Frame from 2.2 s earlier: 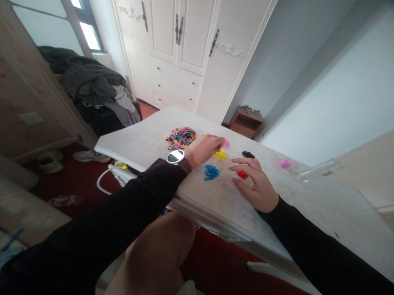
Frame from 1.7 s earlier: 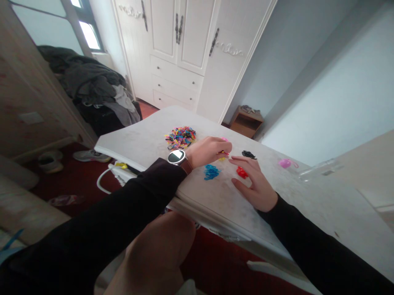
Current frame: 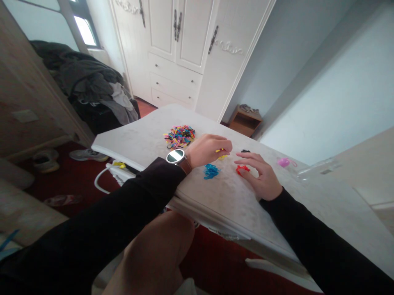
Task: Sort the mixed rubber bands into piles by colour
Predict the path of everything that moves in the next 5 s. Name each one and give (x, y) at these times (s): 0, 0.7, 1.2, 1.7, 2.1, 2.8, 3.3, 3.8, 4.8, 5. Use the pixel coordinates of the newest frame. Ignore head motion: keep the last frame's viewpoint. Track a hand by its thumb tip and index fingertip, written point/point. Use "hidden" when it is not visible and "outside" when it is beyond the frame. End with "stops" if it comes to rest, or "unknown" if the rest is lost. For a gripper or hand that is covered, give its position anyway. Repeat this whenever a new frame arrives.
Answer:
black rubber band: hidden hidden (231, 154) (231, 154) (231, 154) (244, 149) (254, 156) hidden hidden hidden
left hand: (229, 150)/(227, 156) (229, 153)/(226, 156) (230, 157)/(230, 153) (226, 155)/(230, 151) (225, 155)/(230, 154) (223, 151)/(224, 154) (223, 149)/(221, 152) (198, 124)/(199, 125) (185, 129)/(186, 131) (185, 129)/(186, 129)
right hand: (238, 168)/(234, 165) (234, 175)/(227, 162) (237, 172)/(230, 161) (238, 171)/(230, 160) (238, 170)/(232, 158) (248, 161)/(243, 152) (258, 155)/(254, 155) stops

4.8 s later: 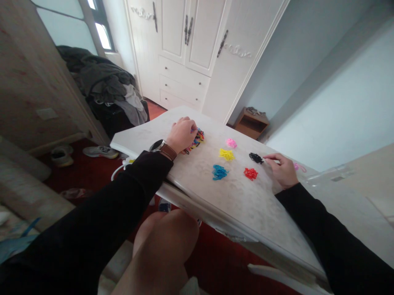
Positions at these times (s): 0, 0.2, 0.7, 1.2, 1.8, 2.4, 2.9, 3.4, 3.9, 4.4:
red rubber band: hidden hidden hidden hidden hidden hidden (202, 133) (205, 130) (209, 133) (229, 148)
left hand: (195, 130)/(196, 132) (195, 130)/(196, 131) (198, 132)/(198, 132) (192, 130)/(197, 129) (200, 138)/(200, 137) (198, 138)/(202, 135) (198, 136)/(200, 136) (199, 133)/(202, 133) (204, 135)/(208, 135) (225, 148)/(226, 150)
right hand: (266, 159)/(263, 159) (265, 159)/(262, 159) (264, 160)/(261, 160) (263, 161)/(260, 161) (262, 161)/(259, 162) (262, 161)/(259, 162) (261, 161)/(259, 162) (261, 161)/(259, 162) (261, 161)/(258, 162) (253, 169)/(248, 166)

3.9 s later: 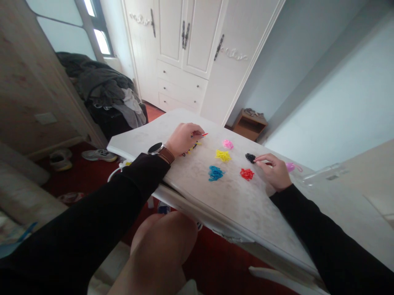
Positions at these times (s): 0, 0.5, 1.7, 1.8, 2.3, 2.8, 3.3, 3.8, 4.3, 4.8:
red rubber band: (204, 134) (224, 149) (233, 161) (236, 162) (254, 172) hidden hidden hidden hidden hidden
red rubber band: hidden hidden hidden hidden hidden hidden hidden (231, 163) (253, 170) hidden
left hand: (200, 136)/(204, 136) (220, 149)/(221, 151) (226, 160)/(226, 161) (226, 158)/(225, 161) (223, 155)/(224, 159) (225, 159)/(225, 163) (226, 163)/(226, 167) stops
right hand: (257, 161)/(254, 162) (248, 169)/(243, 166) (242, 178)/(233, 167) (249, 172)/(240, 169) (257, 163)/(255, 172) (251, 169)/(245, 169) (238, 183)/(229, 168) (242, 178)/(233, 169) (260, 161)/(255, 173) (255, 165)/(251, 174)

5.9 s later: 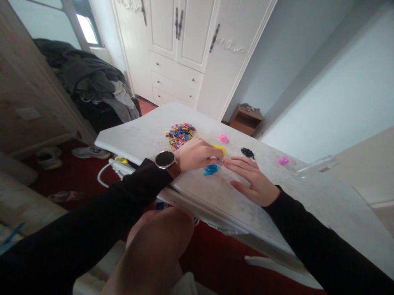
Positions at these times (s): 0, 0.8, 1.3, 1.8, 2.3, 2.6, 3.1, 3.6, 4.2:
left hand: (220, 162)/(219, 162) (218, 169)/(208, 168) (221, 159)/(224, 159) (219, 156)/(220, 160) (213, 143)/(213, 146) (216, 145)/(213, 147) (201, 130)/(201, 134) (166, 127)/(171, 125) (171, 129)/(174, 127)
right hand: (230, 182)/(220, 164) (236, 169)/(230, 163) (233, 176)/(225, 164) (232, 177)/(223, 163) (233, 176)/(225, 163) (232, 175)/(226, 164) (234, 174)/(228, 166) (235, 173)/(229, 168) (235, 175)/(229, 172)

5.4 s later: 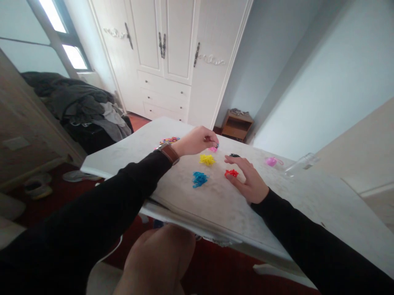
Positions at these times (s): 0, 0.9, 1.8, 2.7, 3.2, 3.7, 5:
black rubber band: (217, 147) (231, 157) (240, 156) hidden hidden hidden hidden
blue rubber band: hidden (232, 155) hidden (229, 161) (222, 168) (206, 177) hidden
left hand: (215, 145)/(216, 148) (229, 152)/(231, 155) (225, 149)/(224, 149) (236, 162)/(231, 159) (223, 169)/(221, 167) (206, 179)/(206, 177) (211, 153)/(211, 154)
right hand: (227, 174)/(223, 160) (238, 163)/(232, 160) (240, 155)/(240, 155) (229, 161)/(232, 163) (235, 162)/(236, 167) (235, 163)/(235, 168) (233, 165)/(230, 166)

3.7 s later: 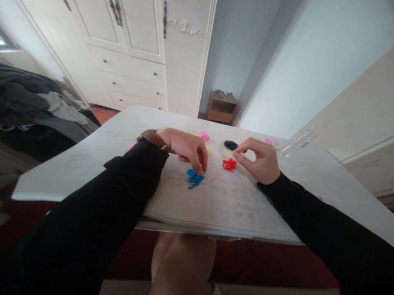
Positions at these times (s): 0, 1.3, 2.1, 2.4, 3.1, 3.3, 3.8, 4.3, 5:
left hand: (204, 177)/(203, 173) (204, 144)/(204, 145) (137, 128)/(137, 132) (143, 136)/(145, 134) (140, 146)/(146, 141) (140, 141)/(144, 136) (142, 145)/(146, 139) (143, 141)/(146, 136) (145, 138)/(147, 137)

